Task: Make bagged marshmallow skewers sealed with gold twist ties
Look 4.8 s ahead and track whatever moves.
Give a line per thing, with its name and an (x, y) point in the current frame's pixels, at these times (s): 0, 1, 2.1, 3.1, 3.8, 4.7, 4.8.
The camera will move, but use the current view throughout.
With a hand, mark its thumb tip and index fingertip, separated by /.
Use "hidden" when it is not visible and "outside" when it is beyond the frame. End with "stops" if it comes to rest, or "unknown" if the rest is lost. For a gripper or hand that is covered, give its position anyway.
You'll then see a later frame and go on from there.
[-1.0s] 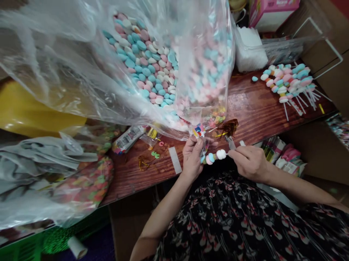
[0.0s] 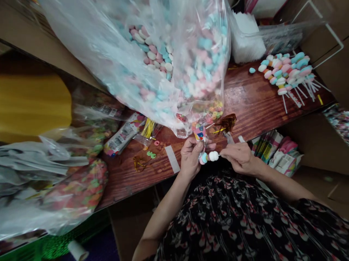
pastel marshmallow skewer: (207, 157) (228, 139) (216, 143) (214, 149) (211, 147) (219, 154) (218, 154)
clear printed candy sleeve: (200, 133) (198, 143) (199, 148) (203, 151) (203, 150) (212, 159) (210, 159)
left hand: (202, 144)/(198, 145) (195, 148)/(198, 147) (195, 151)/(197, 152) (202, 153)/(202, 146) (200, 153)/(203, 145) (224, 171)/(222, 161) (225, 169)/(222, 159)
right hand: (227, 155)/(222, 158) (248, 142)/(243, 143) (239, 137)/(235, 141) (234, 146)/(232, 148) (231, 145)/(228, 147) (239, 147)/(234, 148) (239, 150)/(235, 150)

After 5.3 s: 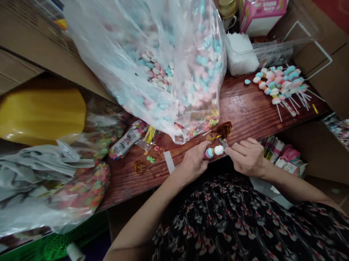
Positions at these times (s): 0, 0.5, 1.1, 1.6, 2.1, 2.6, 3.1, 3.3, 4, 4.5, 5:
pastel marshmallow skewer: (211, 152) (206, 154) (202, 155) (202, 159) (202, 150) (199, 156) (198, 159) (199, 160) (201, 153) (190, 165) (195, 165)
clear printed candy sleeve: (206, 154) (196, 155) (197, 157) (199, 161) (195, 153) (193, 156) (195, 159) (197, 160) (201, 153) (190, 165) (195, 165)
left hand: (206, 159)/(213, 144) (200, 167)/(209, 145) (210, 172)/(204, 162) (209, 181)/(213, 158) (191, 158)/(193, 152) (195, 159)/(194, 157) (195, 161)/(195, 158) (198, 161)/(198, 160) (206, 160)/(208, 148) (195, 151)/(197, 153) (193, 155)/(198, 155)
right hand: (231, 152)/(226, 151) (230, 157)/(222, 155) (223, 155)/(217, 154) (220, 156)/(216, 157) (219, 151)/(216, 151) (216, 159)/(212, 158) (216, 163)/(214, 165) (211, 163)/(210, 165) (208, 155)/(208, 156) (202, 148)/(198, 149) (196, 152)/(194, 154)

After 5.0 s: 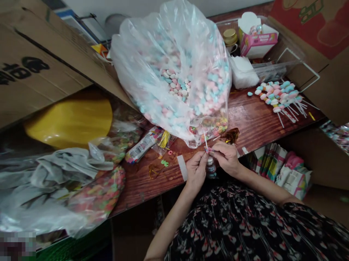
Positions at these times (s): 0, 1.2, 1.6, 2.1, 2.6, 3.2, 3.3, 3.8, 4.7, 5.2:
pastel marshmallow skewer: (210, 165) hidden (206, 161) (207, 164) (214, 154) (205, 166) (205, 165) (211, 155) (204, 189) (201, 181)
clear printed candy sleeve: (210, 165) hidden (206, 161) (207, 164) (214, 154) (205, 166) (205, 165) (211, 155) (204, 189) (201, 182)
gold twist tie: hidden hidden hidden (245, 107) (231, 125) (208, 152) (209, 154) (213, 153) (218, 185) hidden
left hand: (208, 155)/(212, 156) (215, 161)/(218, 163) (209, 151)/(208, 153) (211, 152)/(210, 155) (214, 153)/(216, 154) (207, 154)/(206, 155) (206, 153)/(207, 156) (211, 156)/(212, 162) (221, 193)/(218, 191) (211, 166)/(209, 163)
right hand: (211, 153)/(209, 155) (221, 147)/(220, 150) (236, 93)/(233, 92) (249, 107)/(247, 111) (214, 149)/(212, 151) (210, 157)/(206, 143) (211, 157)/(209, 150) (214, 157)/(214, 160) (223, 187)/(220, 183) (213, 158)/(215, 160)

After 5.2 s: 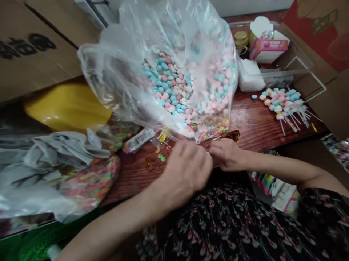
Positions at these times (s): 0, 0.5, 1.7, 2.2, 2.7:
left hand: (208, 165)/(207, 162) (190, 157)/(188, 142) (141, 139)/(144, 134) unknown
right hand: (212, 158)/(213, 160) (186, 170)/(189, 166) (213, 148)/(209, 149) (282, 118)/(281, 117) (281, 120)/(280, 120)

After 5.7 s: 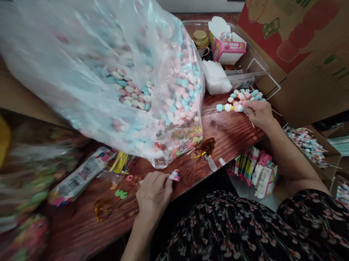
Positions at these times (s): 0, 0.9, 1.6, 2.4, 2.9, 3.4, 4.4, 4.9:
pastel marshmallow skewer: (231, 107) (176, 167) (181, 161) (180, 163) (181, 163) (180, 163) (212, 161) (211, 163)
clear printed candy sleeve: (174, 176) (185, 181) (184, 175) (185, 173) (186, 173) (185, 173) (191, 171) (190, 172)
blue marshmallow: (220, 107) (161, 164) (169, 155) (167, 158) (169, 158) (167, 160) (200, 155) (199, 160)
left hand: (171, 176)/(171, 178) (186, 186)/(188, 188) (188, 180)/(189, 176) (180, 177)/(183, 169) (183, 178)/(184, 173) (183, 178)/(185, 178) (182, 181)/(186, 179) (182, 181)/(186, 178)
right hand: (245, 110)/(243, 111) (187, 175)/(192, 176) (190, 172)/(191, 178) (195, 171)/(197, 176) (195, 171)/(195, 175) (192, 173)/(190, 173) (222, 169)/(218, 168) (227, 165)/(223, 167)

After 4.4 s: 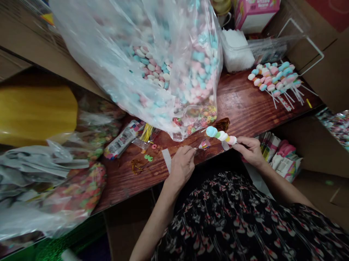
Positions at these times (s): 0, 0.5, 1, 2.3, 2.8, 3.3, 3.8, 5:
pastel marshmallow skewer: (222, 136) (222, 139) (223, 145) (214, 150) (210, 155) (202, 154) (198, 151) (188, 145)
clear printed candy sleeve: (203, 146) (202, 147) (206, 148) (206, 151) (203, 155) (200, 155) (197, 151) (188, 145)
blue marshmallow: (211, 131) (210, 137) (213, 146) (202, 152) hidden hidden hidden hidden
left hand: (194, 153)/(198, 153) (194, 153)/(197, 152) (195, 155)/(198, 152) (203, 158)/(202, 144) (207, 157)/(202, 153) (205, 155)/(202, 156) (192, 154)/(192, 153) (185, 143)/(188, 142)
right hand: (232, 145)/(228, 145) (238, 143)/(233, 145) (241, 144)/(238, 144) (234, 146)/(229, 146) (228, 155)/(224, 156) (210, 156)/(209, 157) (216, 147)/(214, 149) (191, 148)/(190, 142)

